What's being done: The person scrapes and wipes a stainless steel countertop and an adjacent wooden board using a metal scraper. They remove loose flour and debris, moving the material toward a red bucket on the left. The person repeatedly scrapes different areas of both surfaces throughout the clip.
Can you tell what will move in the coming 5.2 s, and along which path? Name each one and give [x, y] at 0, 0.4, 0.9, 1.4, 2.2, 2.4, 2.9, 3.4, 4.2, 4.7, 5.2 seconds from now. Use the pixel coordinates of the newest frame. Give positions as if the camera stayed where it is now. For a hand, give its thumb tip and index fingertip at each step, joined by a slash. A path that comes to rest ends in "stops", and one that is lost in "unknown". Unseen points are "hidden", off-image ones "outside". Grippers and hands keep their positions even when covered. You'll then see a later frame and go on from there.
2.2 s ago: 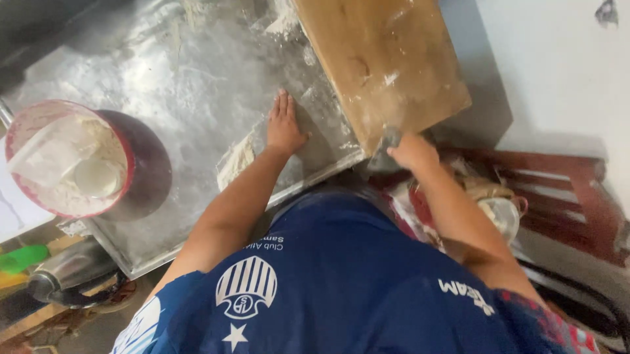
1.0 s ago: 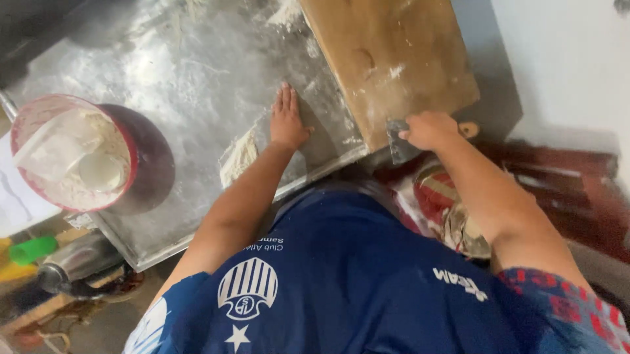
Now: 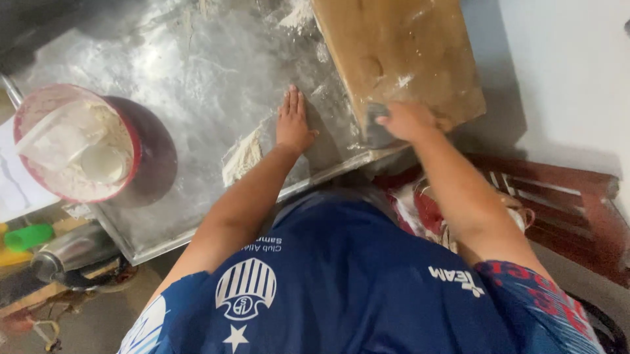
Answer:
metal scraper with wooden handle: [382, 123] [428, 93] [431, 90] [437, 77] [442, 87] [372, 83] [431, 79] [320, 85] [309, 66] [330, 23] [416, 10]
left hand: [316, 135]/[299, 94] [314, 135]/[296, 94] [312, 136]/[295, 94] [311, 136]/[294, 95] [310, 111]/[285, 82] [309, 77]/[294, 59] [280, 103]/[270, 90] [279, 105]/[272, 92] [278, 105]/[270, 94] [282, 106]/[273, 92] [284, 106]/[275, 93]
right hand: [378, 119]/[389, 111] [429, 86]/[440, 83] [434, 81]/[445, 82] [439, 69]/[453, 64] [442, 77]/[460, 70] [370, 77]/[385, 72] [431, 69]/[454, 64] [312, 85]/[326, 73] [296, 66]/[314, 53] [327, 17]/[334, 6] outside

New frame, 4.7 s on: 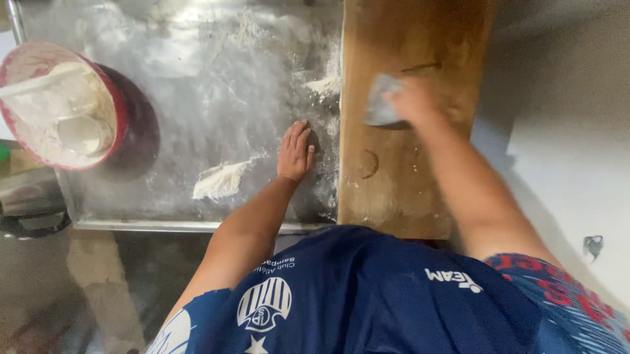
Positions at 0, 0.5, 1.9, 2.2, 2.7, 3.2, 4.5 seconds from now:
metal scraper with wooden handle: [387, 100] [459, 125] [452, 86] [410, 87] [470, 47] outside outside
left hand: [313, 146]/[310, 131] [315, 147]/[312, 133] [320, 154]/[313, 136] [322, 155]/[314, 136] [325, 157]/[316, 135] [330, 152]/[319, 130] [333, 151]/[318, 127]
right hand: [387, 95]/[396, 88] [464, 119]/[487, 114] [452, 80]/[473, 72] [412, 83]/[428, 75] [474, 33]/[498, 25] outside outside

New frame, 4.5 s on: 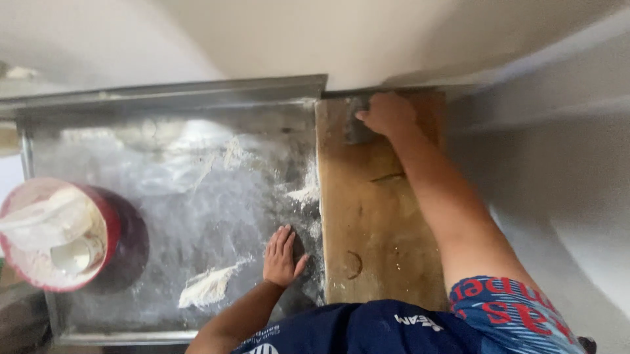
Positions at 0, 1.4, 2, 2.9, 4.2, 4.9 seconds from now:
metal scraper with wooden handle: [360, 120] [373, 163] [438, 169] [420, 129] [362, 134] [318, 144]
right hand: [358, 114]/[373, 106] [370, 155]/[387, 148] [443, 161]/[462, 162] [417, 120]/[436, 111] [359, 127]/[371, 125] [313, 138]/[333, 131]

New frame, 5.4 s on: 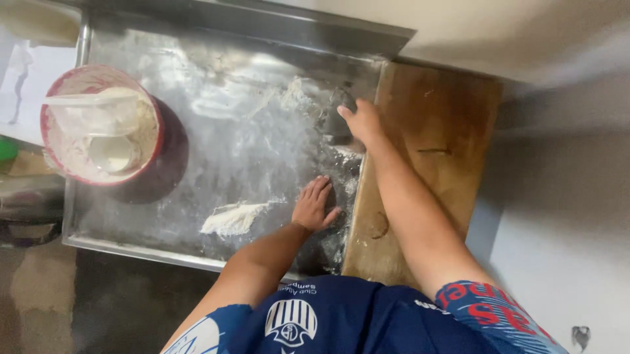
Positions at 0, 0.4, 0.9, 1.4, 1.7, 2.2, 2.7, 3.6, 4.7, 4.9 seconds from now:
metal scraper with wooden handle: [342, 117] [342, 132] [327, 167] [356, 73] [362, 56] [356, 63] [361, 54] stops
left hand: [340, 211]/[330, 186] [333, 206]/[325, 183] [280, 154]/[272, 142] [273, 154]/[266, 131] [272, 147]/[264, 126] [273, 150]/[265, 127] [273, 151]/[264, 129] [277, 146]/[271, 125] stops
right hand: [339, 107]/[357, 103] [338, 158]/[347, 143] [327, 185]/[330, 163] [351, 99]/[354, 71] [357, 75]/[359, 49] [351, 72]/[354, 68] [355, 63]/[356, 54] [357, 65]/[364, 47] [362, 76]/[358, 54] [358, 68]/[352, 60]

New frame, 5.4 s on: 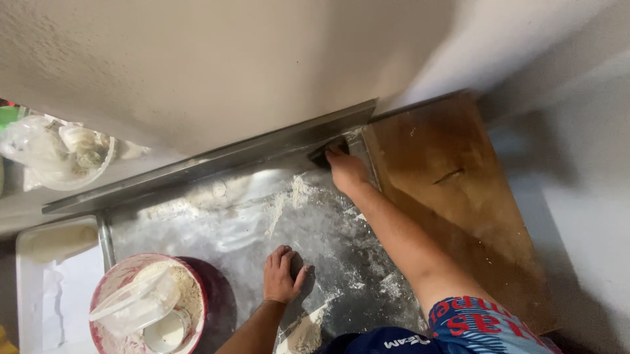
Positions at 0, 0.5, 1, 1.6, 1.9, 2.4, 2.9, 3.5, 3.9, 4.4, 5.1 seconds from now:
metal scraper with wooden handle: [330, 153] [342, 146] [355, 228] [357, 193] [368, 273] [362, 296] [362, 281] [345, 330] [296, 337] [325, 282] [294, 280]
left hand: [305, 267]/[293, 253] [304, 267]/[292, 255] [306, 266]/[292, 252] [310, 277]/[295, 263] [312, 280]/[296, 269] [301, 307]/[290, 296] outside/[239, 336] outside/[219, 333] [219, 344]/[212, 331] [206, 348]/[200, 332] [213, 346]/[208, 331]
right hand: [340, 170]/[327, 154] [349, 163]/[339, 147] [358, 247]/[356, 228] [364, 200]/[366, 204] [379, 291]/[384, 291] [368, 314]/[373, 302] [367, 292]/[369, 288] [347, 338]/[351, 331] [305, 347]/[309, 342] [331, 294]/[333, 298] [299, 293]/[302, 296]

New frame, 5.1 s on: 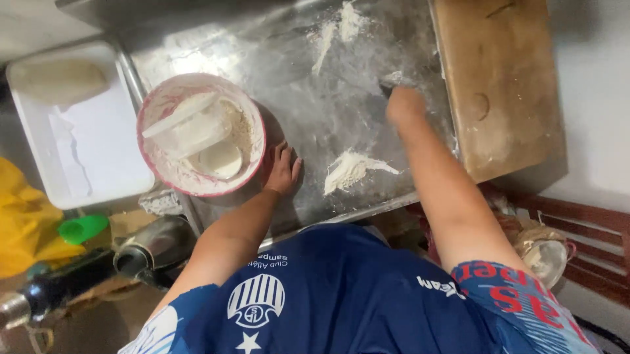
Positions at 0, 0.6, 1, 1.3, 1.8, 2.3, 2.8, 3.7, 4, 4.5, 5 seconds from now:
metal scraper with wooden handle: [390, 90] [384, 49] [350, 4] [367, 90] [363, 49] [374, 84] [380, 2] [367, 65] [350, 74] [357, 44] outside
right hand: [396, 102]/[396, 107] [389, 58]/[389, 55] [358, 13]/[357, 12] [366, 100]/[370, 104] [368, 58]/[365, 50] [381, 90]/[374, 83] [382, 11]/[377, 11] [368, 80]/[365, 59] [352, 94]/[351, 71] [360, 55]/[356, 41] outside

